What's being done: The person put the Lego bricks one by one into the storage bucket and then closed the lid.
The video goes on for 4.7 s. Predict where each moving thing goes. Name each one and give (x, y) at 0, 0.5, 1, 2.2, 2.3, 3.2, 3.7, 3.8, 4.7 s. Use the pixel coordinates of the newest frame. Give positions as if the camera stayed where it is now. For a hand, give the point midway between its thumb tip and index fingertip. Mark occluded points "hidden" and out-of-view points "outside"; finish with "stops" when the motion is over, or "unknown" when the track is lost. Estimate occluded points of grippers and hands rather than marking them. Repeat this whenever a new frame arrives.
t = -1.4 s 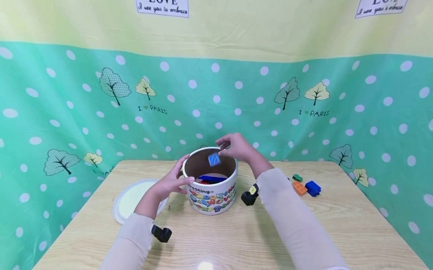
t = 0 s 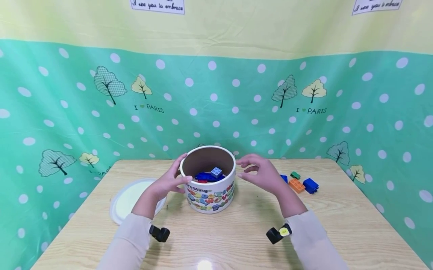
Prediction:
right hand: (236, 170) (254, 175) (275, 177) (318, 179) (318, 179) (309, 184) (310, 187) (311, 186) (306, 184)

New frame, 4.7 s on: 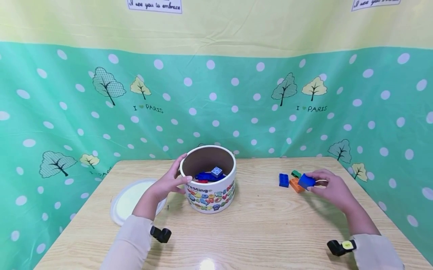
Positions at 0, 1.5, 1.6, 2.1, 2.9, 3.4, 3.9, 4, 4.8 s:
dark blue Lego brick: (306, 181) (270, 166) (266, 165) (248, 157) (224, 148) (215, 151) (213, 170) hidden hidden
right hand: (307, 183) (269, 168) (265, 166) (246, 159) (221, 148) (213, 150) (212, 151) (213, 151) (218, 152)

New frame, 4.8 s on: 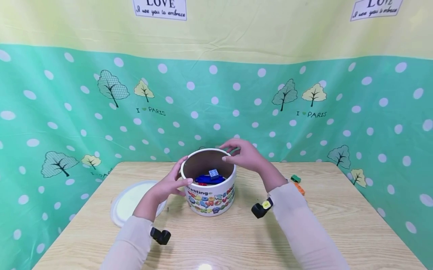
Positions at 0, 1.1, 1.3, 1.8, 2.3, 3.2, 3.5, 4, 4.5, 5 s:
right hand: (219, 155) (241, 162) (246, 163) (265, 166) (283, 172) (301, 184) (299, 187) (297, 189) stops

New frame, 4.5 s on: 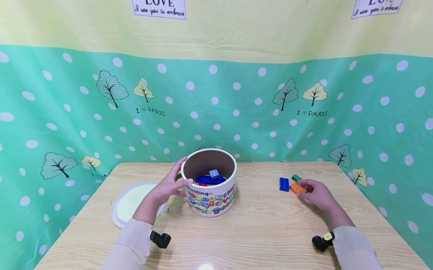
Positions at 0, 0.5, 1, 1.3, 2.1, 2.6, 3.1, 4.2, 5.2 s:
orange Lego brick: (298, 190) (296, 191) (289, 186) (282, 181) (262, 165) (255, 156) (245, 151) (222, 151) (217, 175)
right hand: (298, 190) (298, 191) (290, 187) (284, 182) (262, 166) (254, 156) (244, 153) (221, 153) (218, 155)

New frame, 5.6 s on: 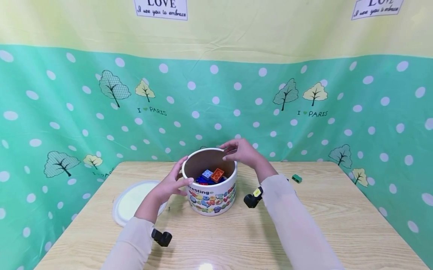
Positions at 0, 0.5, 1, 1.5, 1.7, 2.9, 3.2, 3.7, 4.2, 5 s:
dark blue Lego brick: (283, 185) (283, 185) (283, 185) (283, 185) (283, 185) (284, 183) (283, 184) (282, 184) (281, 185) (270, 172)
right hand: (219, 154) (227, 153) (242, 161) (266, 167) (271, 169) (283, 184) (284, 184) (283, 186) (282, 186) (271, 172)

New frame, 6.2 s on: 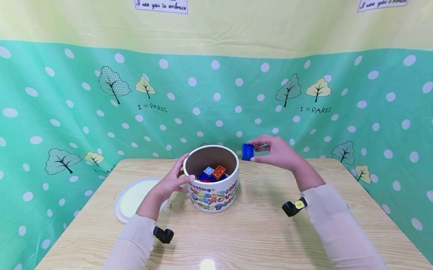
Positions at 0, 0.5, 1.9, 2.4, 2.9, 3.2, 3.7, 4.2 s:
dark blue Lego brick: (248, 151) (237, 151) (218, 153) (211, 178) stops
right hand: (248, 152) (237, 152) (216, 153) (214, 150) (228, 150) (239, 154) (259, 160) (280, 164)

